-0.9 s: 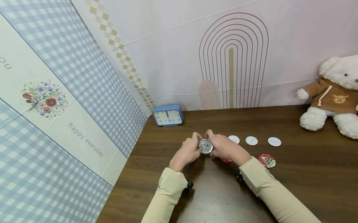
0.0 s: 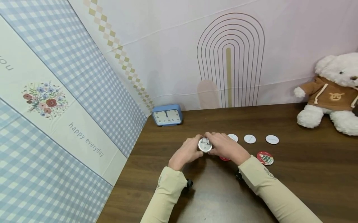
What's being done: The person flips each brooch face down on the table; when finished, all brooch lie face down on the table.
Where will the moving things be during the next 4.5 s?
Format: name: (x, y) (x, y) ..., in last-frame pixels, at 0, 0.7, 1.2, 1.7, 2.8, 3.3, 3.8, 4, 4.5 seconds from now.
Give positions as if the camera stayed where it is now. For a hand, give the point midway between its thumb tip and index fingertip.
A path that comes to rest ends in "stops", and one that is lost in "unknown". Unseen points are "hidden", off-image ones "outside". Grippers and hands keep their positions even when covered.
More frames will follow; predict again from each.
round red brooch with silver pin back: (205, 145) (207, 149) (208, 152) (206, 153) (207, 152) hidden hidden hidden hidden
left hand: (204, 145) (206, 152) (206, 156) (206, 156) (211, 151) (216, 154) (224, 156) stops
right hand: (209, 146) (208, 149) (210, 153) (210, 154) (213, 153) (225, 154) (231, 157) stops

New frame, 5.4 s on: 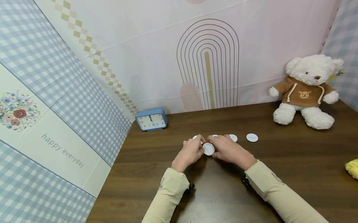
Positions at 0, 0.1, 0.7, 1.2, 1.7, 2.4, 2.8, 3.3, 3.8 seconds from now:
left hand: (205, 146) (205, 146) (205, 147) (206, 154) (207, 157) (207, 157) (211, 155) (216, 155) (223, 155)
right hand: (211, 149) (211, 149) (209, 150) (207, 154) (211, 156) (210, 158) (214, 157) (224, 156) (229, 158)

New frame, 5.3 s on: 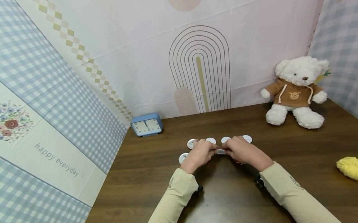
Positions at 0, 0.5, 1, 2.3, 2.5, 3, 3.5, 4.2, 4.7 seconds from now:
left hand: (219, 150) (217, 149) (215, 146) (217, 157) (216, 158) (217, 159) (222, 157) (233, 158) (235, 159)
right hand: (226, 152) (222, 151) (220, 151) (218, 157) (217, 158) (217, 159) (226, 158) (240, 159) (243, 160)

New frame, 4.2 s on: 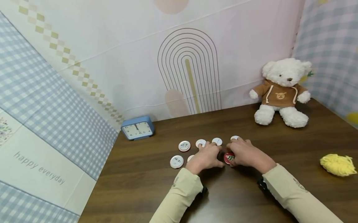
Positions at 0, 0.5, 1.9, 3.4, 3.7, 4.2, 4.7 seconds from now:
round red Christmas tree brooch: (229, 158) (230, 159) (228, 151) (225, 150) (226, 151) (225, 154) (225, 156)
left hand: (224, 159) (225, 160) (225, 150) (222, 152) (223, 154) (224, 155) (223, 158)
right hand: (230, 160) (233, 160) (229, 149) (227, 150) (227, 152) (226, 156) (226, 158)

